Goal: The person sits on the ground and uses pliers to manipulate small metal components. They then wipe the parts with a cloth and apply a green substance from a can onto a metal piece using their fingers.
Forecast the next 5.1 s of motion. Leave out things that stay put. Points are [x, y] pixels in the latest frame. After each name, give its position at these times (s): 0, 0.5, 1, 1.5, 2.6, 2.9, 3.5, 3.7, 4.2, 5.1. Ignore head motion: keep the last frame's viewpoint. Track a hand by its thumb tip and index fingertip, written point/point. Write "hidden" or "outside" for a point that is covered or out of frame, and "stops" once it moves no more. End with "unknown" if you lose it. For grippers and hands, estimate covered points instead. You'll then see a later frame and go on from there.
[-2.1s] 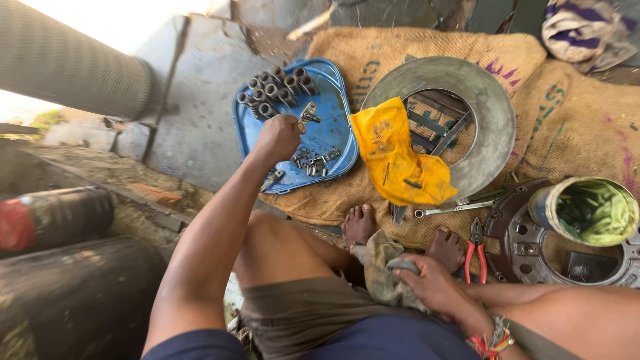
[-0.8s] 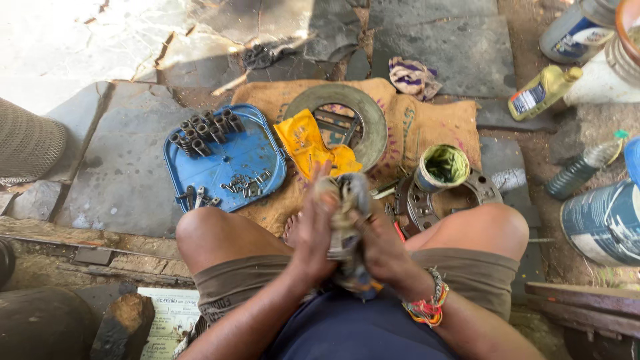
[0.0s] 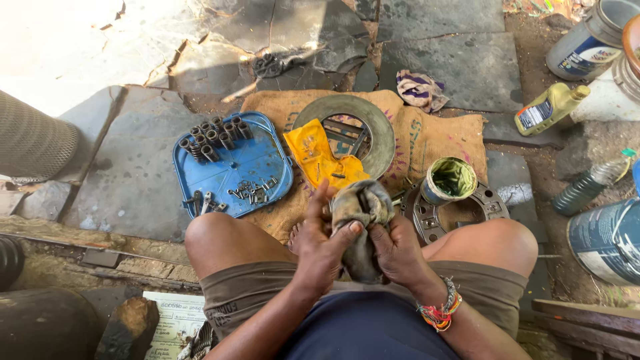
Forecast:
dirty grey rag with blue patch: [361, 222] [361, 229] [358, 212] [316, 209] [357, 206] [348, 229] [319, 195] [344, 230] [351, 236] [350, 228]
metal clutch release lever: hidden hidden hidden [388, 212] [373, 223] [392, 215] [440, 194] [384, 206] hidden hidden
left hand: [354, 227]/[329, 189] [354, 200]/[357, 194] [357, 197]/[346, 186] [281, 191]/[300, 185] [348, 218]/[339, 203] [340, 202]/[345, 207] [267, 194]/[309, 191] [323, 217]/[344, 204] [333, 205]/[355, 208] [332, 213]/[352, 211]
right hand: [370, 224]/[364, 219] [363, 217]/[371, 223] [370, 238]/[371, 233] [404, 224]/[389, 224] [378, 256]/[368, 251] [374, 244]/[361, 232] [428, 224]/[421, 213] [399, 228]/[393, 229] [375, 239]/[376, 230] [426, 235]/[419, 233]

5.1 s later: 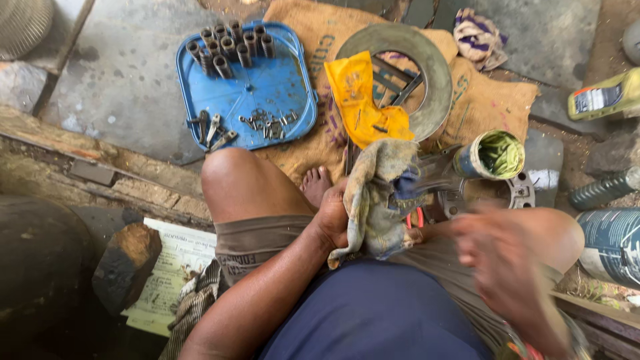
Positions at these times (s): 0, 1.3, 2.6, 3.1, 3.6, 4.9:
dirty grey rag with blue patch: [381, 198] [367, 218] [372, 222] [367, 218] [370, 197] [378, 210]
metal clutch release lever: hidden [395, 203] hidden hidden hidden [409, 205]
left hand: [363, 177]/[387, 180] [363, 205]/[375, 195] [382, 217]/[384, 208] [371, 200]/[372, 191] [391, 221]/[391, 200] [386, 206]/[393, 191]
right hand: [470, 224]/[460, 219] [405, 225]/[410, 225] [408, 220]/[408, 220] [415, 239]/[410, 228] [411, 223]/[414, 216] [412, 231]/[406, 233]

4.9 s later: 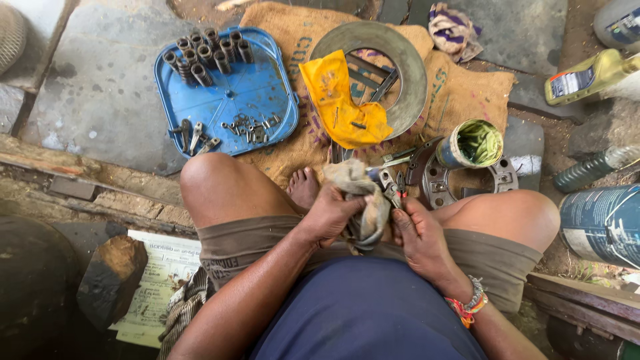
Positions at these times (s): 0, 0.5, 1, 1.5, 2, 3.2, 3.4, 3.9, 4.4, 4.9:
dirty grey rag with blue patch: [360, 198] [356, 183] [370, 190] [366, 195] [365, 195] [338, 186] [331, 184] [352, 209] [364, 210] [369, 219]
metal clutch release lever: [391, 191] [381, 188] [384, 190] [387, 192] hidden hidden [358, 189] [364, 200] [367, 199] hidden
left hand: [367, 194]/[374, 178] [337, 171]/[360, 167] [339, 166]/[363, 166] [346, 175]/[368, 174] [346, 184]/[368, 183] [350, 197]/[343, 187] [345, 195]/[332, 176] [342, 188]/[359, 185] [357, 190]/[349, 200] [358, 178]/[380, 192]
right hand: [395, 216]/[390, 218] [384, 204]/[394, 210] [446, 222]/[433, 239] [401, 202]/[411, 203] [404, 198]/[403, 208] [370, 200]/[370, 211] [357, 208]/[360, 222] [368, 218]/[369, 208] [374, 224]/[371, 225] [390, 204]/[390, 197]

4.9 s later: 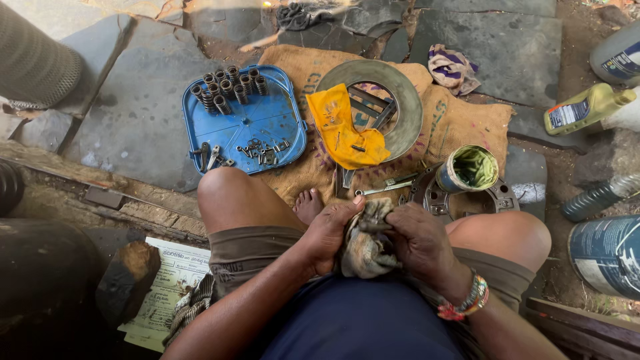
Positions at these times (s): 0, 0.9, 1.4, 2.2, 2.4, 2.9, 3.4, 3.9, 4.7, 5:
dirty grey rag with blue patch: [367, 240] [361, 217] [343, 209] [352, 220] [355, 227] [358, 225] [369, 233] [371, 234] [365, 230] [369, 226]
metal clutch release lever: hidden hidden hidden [355, 228] [357, 230] [362, 236] [368, 242] [408, 231] [408, 206] [389, 229]
left hand: [358, 200]/[378, 215] [366, 212]/[371, 191] [305, 176]/[341, 174] [333, 198]/[356, 195] [334, 198]/[359, 198] [343, 201]/[365, 202] [352, 211]/[376, 211] [356, 215]/[374, 219] [358, 218]/[363, 207] [366, 222]/[372, 211]
right hand: [387, 227]/[387, 220] [376, 239]/[373, 240] [402, 252]/[405, 256] [373, 238]/[373, 234] [396, 244]/[389, 242] [386, 235]/[388, 244] [387, 242]/[391, 248] [407, 239]/[406, 246] [430, 211]/[426, 230] [402, 228]/[408, 247]

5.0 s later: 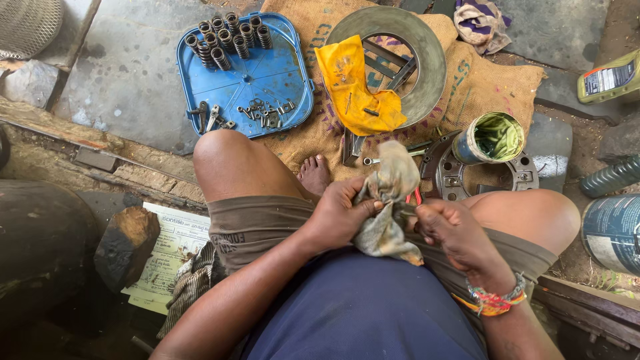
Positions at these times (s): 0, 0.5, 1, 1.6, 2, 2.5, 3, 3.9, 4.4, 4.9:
dirty grey rag with blue patch: [387, 205] [377, 216] [386, 206] [378, 212] [388, 213] [373, 209] [384, 220] [389, 215] [375, 210] [373, 196]
metal clutch release lever: [406, 208] [398, 226] [404, 214] [403, 208] [398, 216] [418, 213] [423, 229] [399, 223] [397, 196] hidden
left hand: [383, 201]/[390, 189] [376, 199]/[377, 187] [387, 206]/[391, 193] [360, 176]/[380, 175] [378, 188]/[393, 187] [368, 179]/[373, 174] [396, 214]/[401, 205] [404, 207]/[400, 205] [381, 167]/[388, 173] [346, 161]/[377, 165]
right hand: [420, 207]/[427, 227] [397, 230]/[402, 234] [414, 220]/[409, 233] [415, 220]/[410, 209] [411, 232]/[404, 215] [423, 222]/[420, 218] [434, 233]/[422, 229] [408, 241]/[422, 236] [417, 214]/[410, 212] [537, 246]/[504, 241]

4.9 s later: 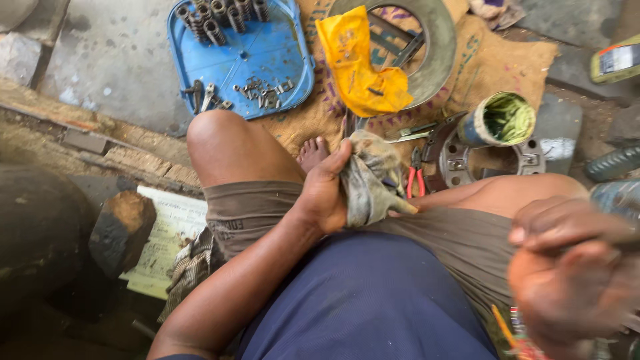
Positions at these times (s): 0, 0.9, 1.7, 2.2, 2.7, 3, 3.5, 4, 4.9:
dirty grey rag with blue patch: [373, 180] [387, 202] [384, 195] [386, 195] [387, 202] [386, 200] [392, 188] [373, 193] hidden
metal clutch release lever: hidden hidden hidden [463, 189] [438, 196] [426, 200] [408, 206] [399, 204] [408, 171]
left hand: [344, 142]/[377, 147] [369, 168]/[402, 178] [363, 162]/[399, 169] [368, 163]/[398, 166] [365, 165]/[400, 169] [373, 180]/[392, 180] [372, 177]/[393, 176] [374, 180]/[372, 178] [406, 174]/[413, 167]
right hand: [551, 235]/[514, 228] [418, 218]/[423, 226] [413, 215]/[415, 204] [513, 220]/[503, 213] [489, 244]/[496, 222] [411, 215]/[414, 224] [409, 212]/[418, 224] [408, 214]/[417, 218] [417, 192]/[404, 202]

